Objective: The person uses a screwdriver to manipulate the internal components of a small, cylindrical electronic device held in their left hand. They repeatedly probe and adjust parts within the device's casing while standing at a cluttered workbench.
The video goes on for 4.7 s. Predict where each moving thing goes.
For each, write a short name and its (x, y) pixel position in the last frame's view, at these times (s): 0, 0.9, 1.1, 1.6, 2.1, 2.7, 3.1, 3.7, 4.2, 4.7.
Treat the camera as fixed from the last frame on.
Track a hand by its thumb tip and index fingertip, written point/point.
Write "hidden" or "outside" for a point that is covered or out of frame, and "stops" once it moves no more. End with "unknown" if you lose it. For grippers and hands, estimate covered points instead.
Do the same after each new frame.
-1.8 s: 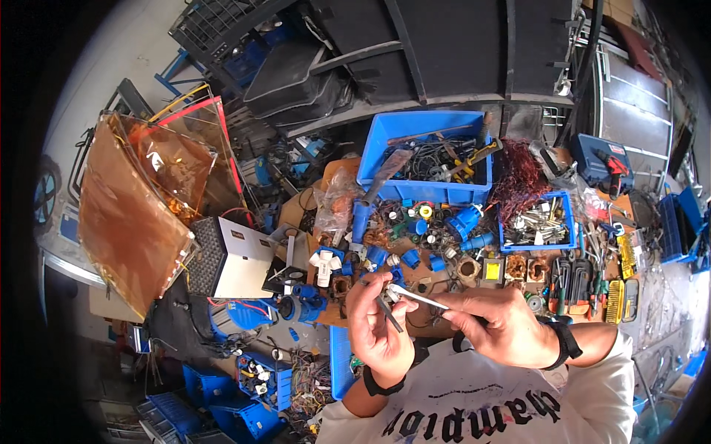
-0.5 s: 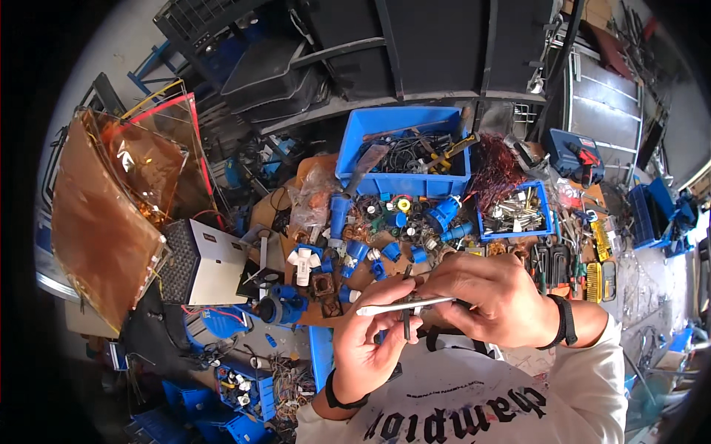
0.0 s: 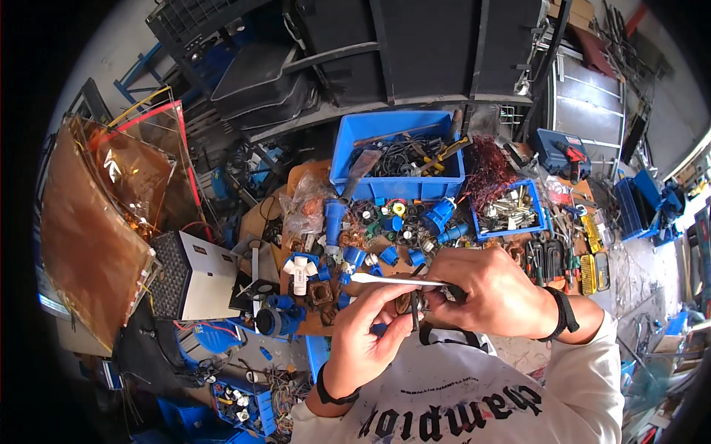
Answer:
green-handled flathead screwdriver: (431, 284) (428, 290) (426, 298) (413, 300) (434, 273) (410, 305) (412, 308) (447, 265) (430, 233) (387, 202)
small cylindrical motor part with copper coil and metal prongs: (413, 303) (391, 313) (389, 314) (387, 309) (373, 300) (379, 305) (384, 304) (371, 301) (341, 288) (294, 353)
left hand: (412, 315)/(408, 284) (393, 326)/(391, 289) (391, 328)/(388, 292) (389, 319)/(382, 283) (353, 306)/(377, 276) (366, 313)/(385, 284) (373, 313)/(389, 290) (349, 305)/(373, 280) (316, 292)/(338, 268) (280, 362)/(285, 348)
right hand: (439, 300)/(435, 286) (415, 313)/(412, 298) (413, 315)/(409, 304) (416, 305)/(413, 293) (415, 290)/(417, 283) (407, 308)/(400, 292) (413, 298)/(404, 285) (420, 279)/(419, 275) (406, 248)/(405, 253) (374, 214)/(377, 220)

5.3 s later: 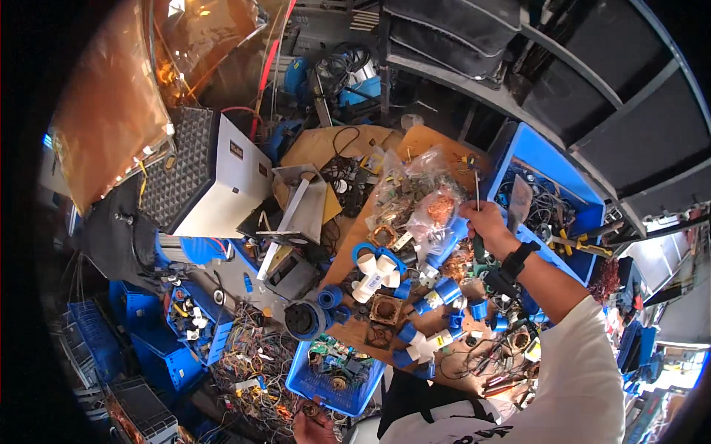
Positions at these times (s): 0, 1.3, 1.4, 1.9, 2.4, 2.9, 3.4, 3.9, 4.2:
green-handled flathead screwdriver: (478, 209) (614, 399) (632, 405) (637, 429) (635, 437) (633, 440) (633, 441) (642, 431) (642, 425)
small cylindrical motor part with copper coil and metal prongs: (311, 410) (594, 419) (610, 422) (630, 438) outside stops
left hand: (302, 417)/(301, 417) (584, 432)/(599, 401) (604, 435)/(616, 404) outside/(637, 428) outside/(632, 442) outside outside outside/(631, 436) outside/(632, 437)
right hand: (460, 210)/(460, 210) (598, 417)/(603, 409) (616, 421)/(622, 410) (627, 440)/(631, 435) outside outside outside (630, 442)/(641, 432) (635, 432)/(644, 422)

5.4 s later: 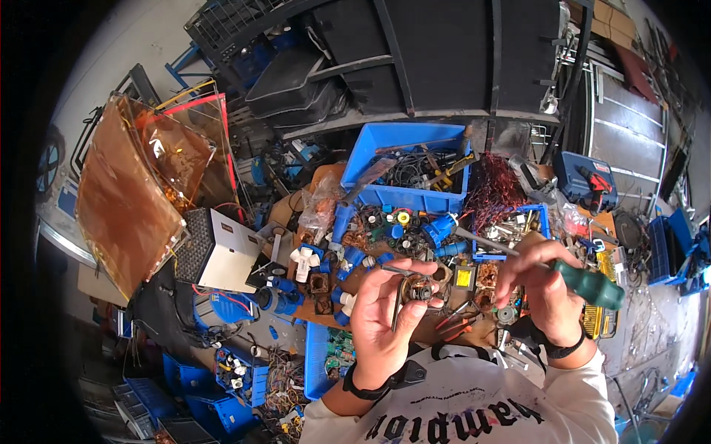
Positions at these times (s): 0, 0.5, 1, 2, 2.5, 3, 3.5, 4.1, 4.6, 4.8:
green-handled flathead screwdriver: (542, 264) (538, 295) (535, 306) (526, 325) (522, 315) (512, 282) (521, 313) (501, 350) (514, 312) (520, 290)
small cylindrical motor part with copper coil and metal prongs: (416, 290) (418, 292) (415, 301) (408, 305) (411, 305) (413, 305) (409, 302) stops
left hand: (421, 302)/(404, 260) (413, 306)/(412, 255) (391, 303)/(419, 256) (384, 305)/(408, 261) (393, 306)/(413, 263) (389, 304)/(424, 266) (387, 301)/(416, 263) (389, 301)/(408, 257) (391, 293)/(406, 255) (395, 300)/(418, 259)
right hand: (559, 277)/(521, 271) (530, 310)/(540, 289) (522, 320)/(527, 306) (514, 332)/(515, 326) (514, 312)/(517, 320) (518, 263)/(513, 286) (521, 310)/(519, 316) (485, 355)/(493, 352) (499, 311)/(507, 316) (512, 280)/(512, 295)

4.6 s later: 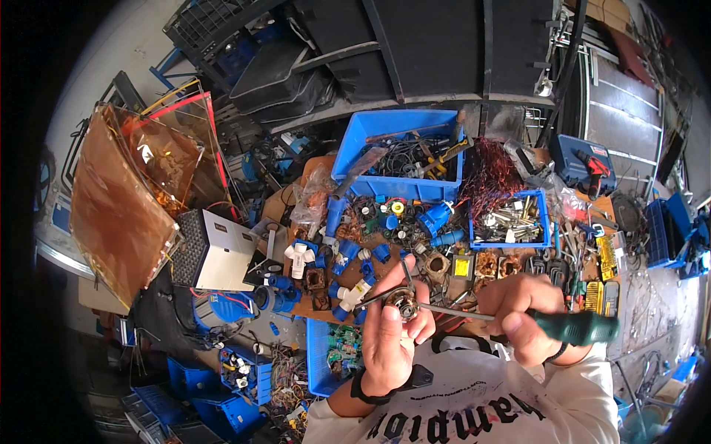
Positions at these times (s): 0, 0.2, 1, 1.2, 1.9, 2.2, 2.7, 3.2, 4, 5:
green-handled flathead screwdriver: (517, 322) (523, 296) (529, 299) (524, 279) (530, 301) (526, 322) (522, 299) (512, 280) (469, 321) (464, 323)
small cylindrical motor part with copper coil and metal prongs: (401, 304) (405, 306) (413, 304) (415, 304) (407, 304) (405, 309) (407, 315) (411, 313) (401, 307) (406, 311)
left hand: (384, 303)/(399, 258) (387, 310)/(412, 262) (395, 309)/(419, 262) (395, 304)/(423, 260) (387, 304)/(413, 259) (385, 313)/(411, 264) (389, 320)/(415, 270) (387, 311)/(420, 268) (404, 321)/(381, 266) (391, 325)/(395, 270)
right hand: (500, 322)/(509, 325) (514, 287)/(514, 301) (523, 293)/(523, 306) (523, 260)/(521, 283) (535, 294)/(527, 306) (515, 325)/(516, 326) (521, 287)/(517, 306) (520, 255)/(512, 282) (422, 313)/(428, 301) (420, 319)/(432, 293)

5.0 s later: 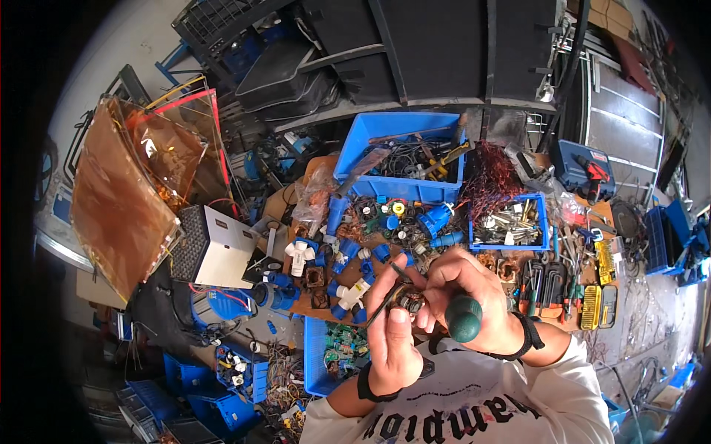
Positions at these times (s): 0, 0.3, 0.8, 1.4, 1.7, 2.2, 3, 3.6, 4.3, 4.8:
green-handled flathead screwdriver: (463, 314) (467, 317) (472, 305) (454, 317) (459, 310) (483, 287) (461, 277) (456, 305) (460, 298) (453, 314)
small cylindrical motor part with copper coil and metal prongs: (407, 301) (403, 299) (406, 305) (406, 310) (414, 309) (428, 305) (412, 313) (400, 301) (395, 297) (402, 300)
left hand: (392, 313)/(397, 262) (385, 310)/(396, 260) (394, 320)/(393, 269) (402, 327)/(399, 278) (417, 323)/(410, 277) (432, 327)/(421, 288) (416, 331)/(411, 289) (391, 314)/(398, 273) (376, 301)/(396, 269) (389, 302)/(406, 270)
right hand: (420, 310)/(432, 284) (425, 308)/(434, 282) (427, 306)/(431, 295) (430, 314)/(429, 293) (429, 309)/(430, 286) (445, 292)/(441, 278) (421, 300)/(427, 292) (420, 308)/(427, 288) (426, 291)/(427, 284) (429, 302)/(417, 290)

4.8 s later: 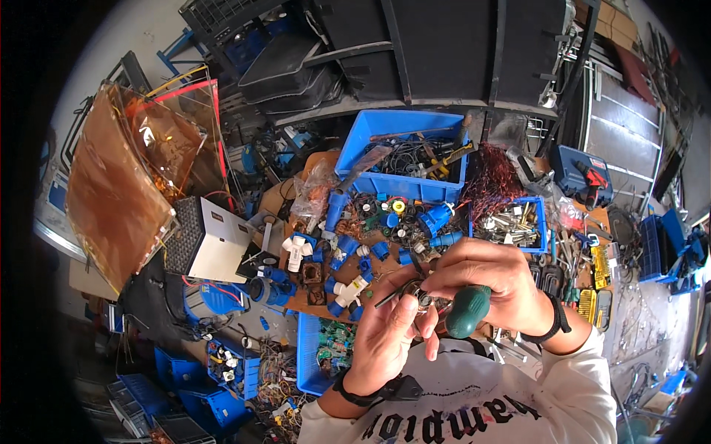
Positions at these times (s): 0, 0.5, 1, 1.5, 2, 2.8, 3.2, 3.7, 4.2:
green-handled flathead screwdriver: (469, 309) (461, 322) (463, 323) (478, 305) (472, 236) (326, 175) (324, 176) (320, 172) (321, 180)
small cylindrical motor part with copper coil and metal prongs: (418, 294) (424, 291) (427, 287) (429, 290) (385, 283) (261, 306) (254, 305) (255, 301) (268, 259)
left hand: (405, 297)/(420, 265) (419, 292)/(425, 265) (424, 289)/(427, 261) (425, 298)/(429, 269) (360, 277)/(395, 257) (250, 308)/(260, 303) (248, 310)/(252, 305) (248, 306)/(254, 301) (256, 261)/(269, 251)
right hand: (444, 297)/(434, 284) (455, 296)/(446, 284) (452, 295)/(446, 279) (450, 289)/(453, 268) (431, 246)/(430, 245) (317, 187)/(320, 190) (317, 188)/(319, 186) (312, 183)/(315, 182) (306, 195)/(310, 194)

